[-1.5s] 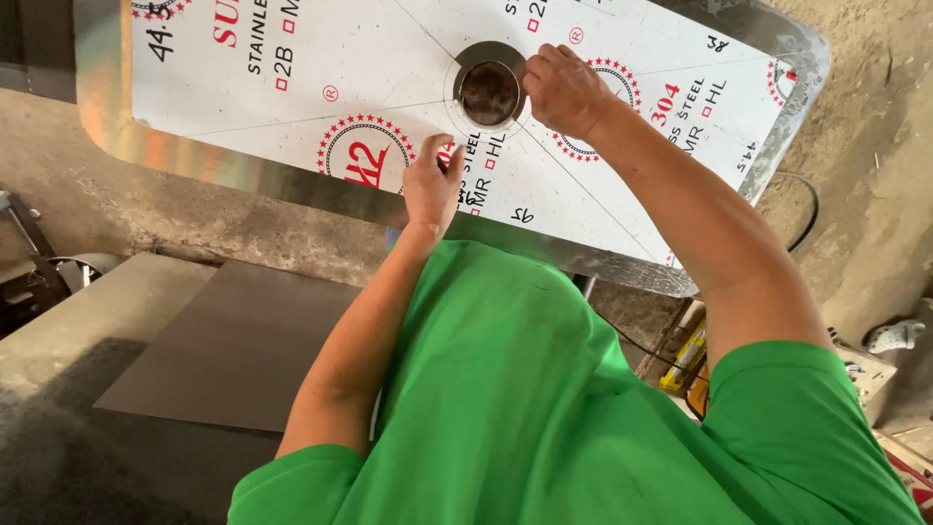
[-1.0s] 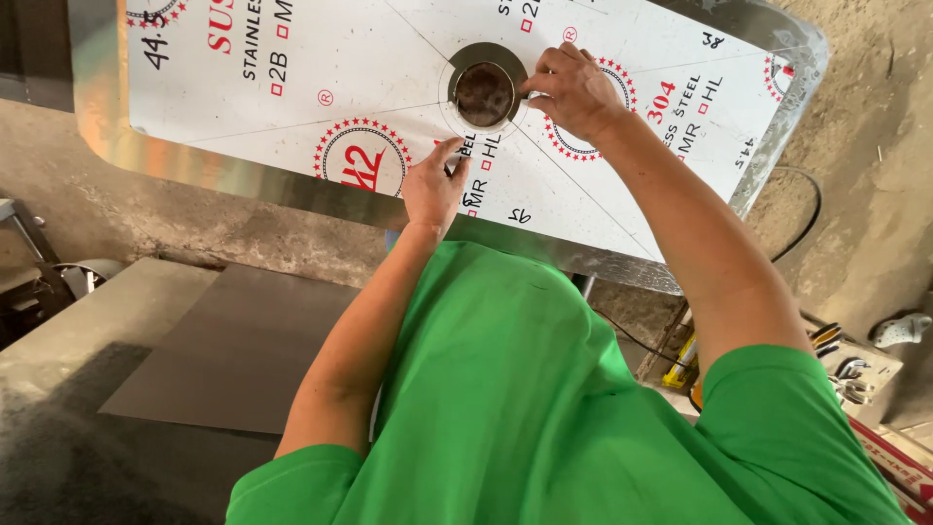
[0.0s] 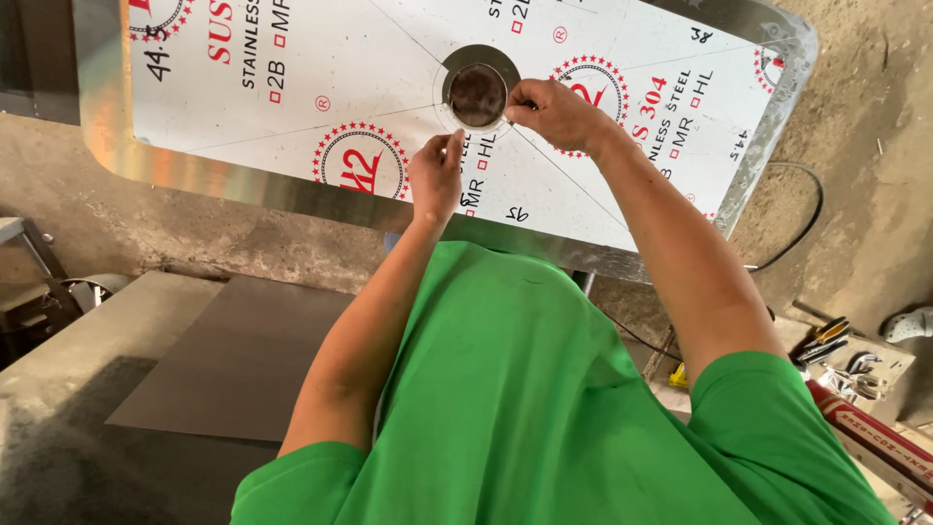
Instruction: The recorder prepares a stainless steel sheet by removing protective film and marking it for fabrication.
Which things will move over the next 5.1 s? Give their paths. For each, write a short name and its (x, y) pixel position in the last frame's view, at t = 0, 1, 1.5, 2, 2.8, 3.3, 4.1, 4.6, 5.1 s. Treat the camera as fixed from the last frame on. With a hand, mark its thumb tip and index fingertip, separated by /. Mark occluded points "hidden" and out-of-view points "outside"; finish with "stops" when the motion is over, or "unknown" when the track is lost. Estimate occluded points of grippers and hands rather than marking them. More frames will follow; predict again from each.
left hand: (462, 133)/(456, 142) (447, 131)/(439, 160) (447, 132)/(439, 159) (448, 129)/(443, 156) (449, 133)/(442, 160) (449, 133)/(444, 159) (450, 132)/(448, 157) (456, 134)/(446, 162) (430, 123)/(450, 145)
right hand: (509, 115)/(515, 117) (505, 132)/(507, 124) (507, 133)/(508, 125) (504, 136)/(506, 121) (500, 125)/(507, 121) (502, 119)/(513, 117) (499, 115)/(509, 117) (496, 103)/(504, 113) (450, 154)/(455, 141)

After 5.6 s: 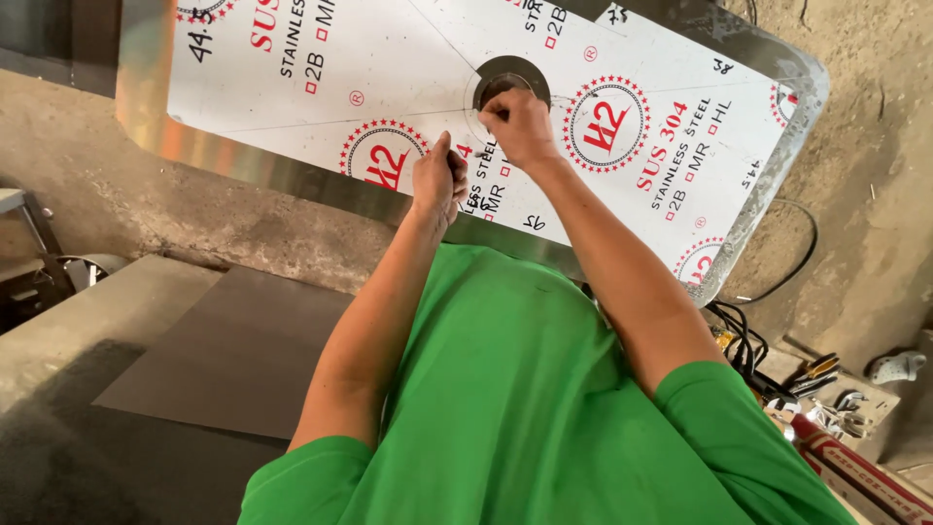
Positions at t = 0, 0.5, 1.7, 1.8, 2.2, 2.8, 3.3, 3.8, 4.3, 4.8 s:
left hand: (443, 134)/(452, 165) (421, 109)/(431, 155) (441, 123)/(437, 162) stops
right hand: (479, 115)/(487, 111) (482, 158)/(486, 149) (476, 127)/(475, 115) (477, 124)/(475, 114) (477, 125)/(473, 114) (478, 125)/(477, 117) (476, 127)/(473, 116) (475, 128)/(475, 116) (471, 113)/(477, 108) (480, 122)/(476, 103)

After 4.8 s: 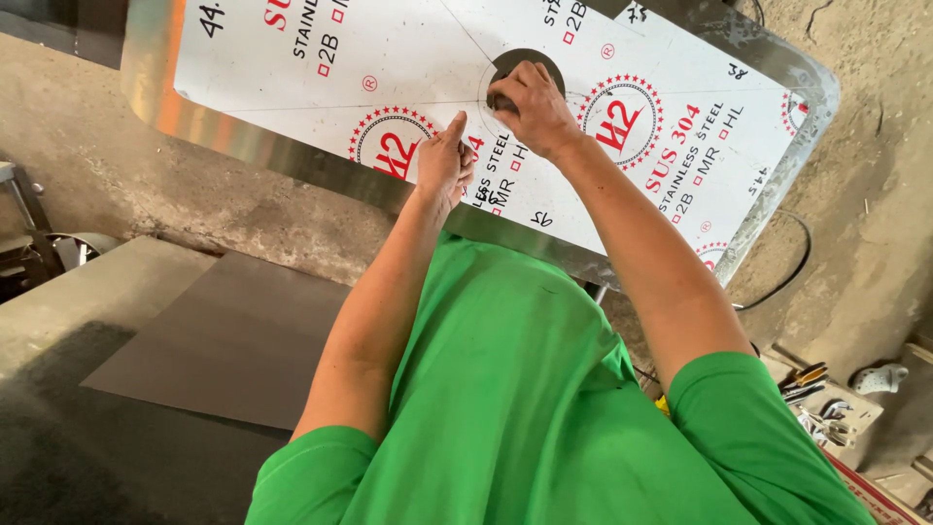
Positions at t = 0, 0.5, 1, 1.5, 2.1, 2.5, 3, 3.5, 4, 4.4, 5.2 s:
right hand: (496, 115)/(493, 95) (496, 107)/(503, 107) (506, 105)/(503, 110) (498, 111)/(502, 112) (534, 122)/(539, 119) (486, 141)/(487, 135) (503, 122)/(503, 130) (496, 128)/(502, 125) (503, 126)/(514, 128) (497, 124)/(511, 115) (524, 129)/(526, 127)

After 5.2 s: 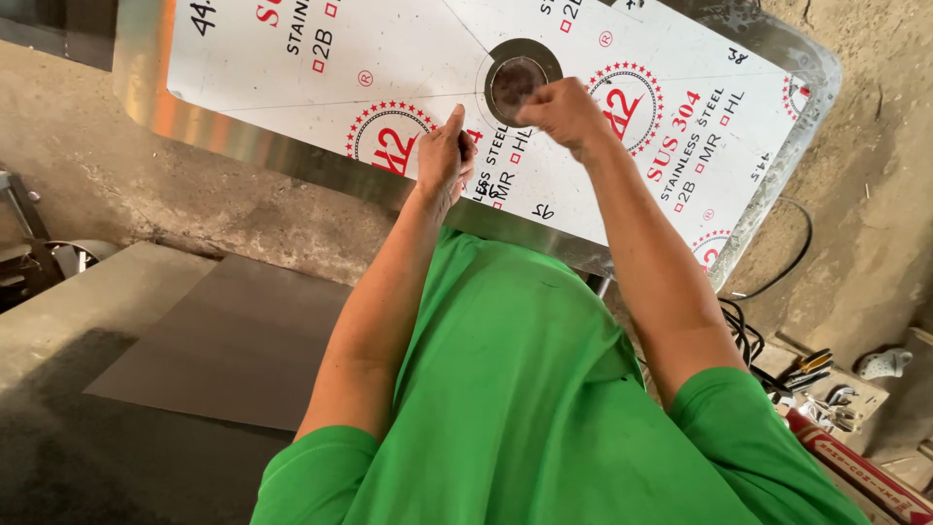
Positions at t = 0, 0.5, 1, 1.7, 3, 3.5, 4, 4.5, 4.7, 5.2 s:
small metal cutter blade: hidden hidden (482, 70) (482, 75) hidden hidden hidden (479, 104) stops
right hand: (521, 121)/(523, 120) (478, 133)/(478, 124) (482, 85)/(487, 58) (481, 89)/(487, 67) (489, 71)/(499, 71) (484, 68)/(489, 69) (477, 140)/(480, 138) (484, 116)/(481, 94) (485, 117)/(481, 97) (483, 115)/(481, 105)

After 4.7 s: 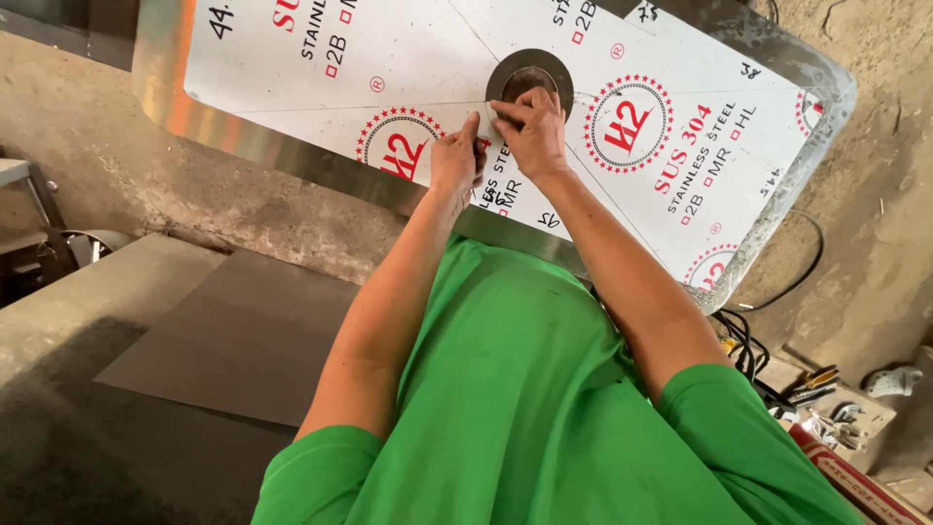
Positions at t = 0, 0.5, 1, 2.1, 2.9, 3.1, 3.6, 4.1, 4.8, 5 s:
small metal cutter blade: (490, 112) (489, 110) hidden hidden hidden hidden hidden hidden (558, 146) (561, 145)
curved strip of protective film: hidden hidden hidden hidden (499, 128) (527, 137) (566, 127) (483, 153) (479, 135) (479, 134)
right hand: (496, 124)/(493, 104) (494, 122)/(493, 112) (489, 103)/(499, 97) (489, 105)/(497, 98) (503, 118)/(505, 118) (532, 132)/(537, 130) (594, 112)/(600, 115) (485, 163)/(491, 156) (546, 150)/(550, 131) (547, 147)/(554, 127)

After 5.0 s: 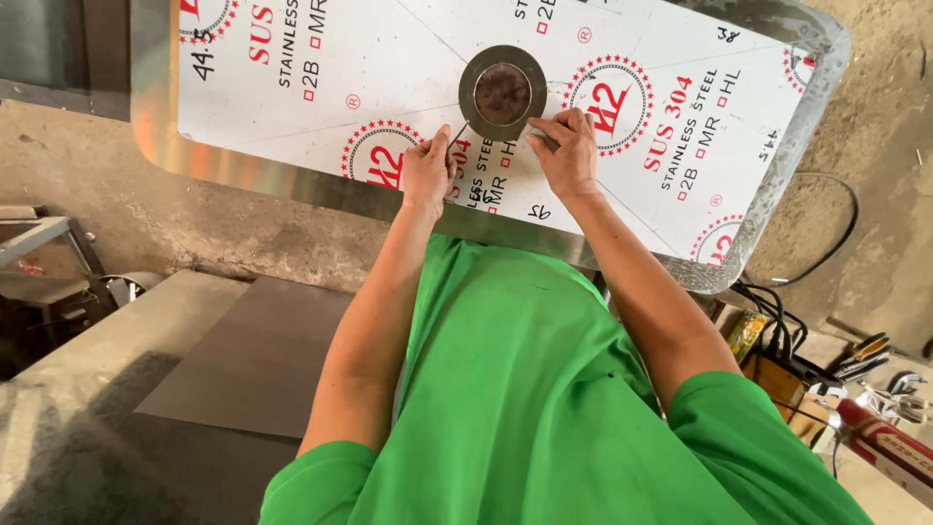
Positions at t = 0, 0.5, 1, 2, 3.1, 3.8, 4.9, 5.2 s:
small metal cutter blade: (541, 136) (541, 137) (542, 136) (542, 135) (541, 133) (536, 122) (530, 123) (527, 93)
right hand: (528, 140)/(531, 119) (528, 140)/(533, 128) (528, 140)/(532, 121) (527, 139)/(532, 128) (528, 137)/(532, 123) (531, 124)/(538, 117) (531, 122)/(538, 122) (533, 96)/(535, 95)

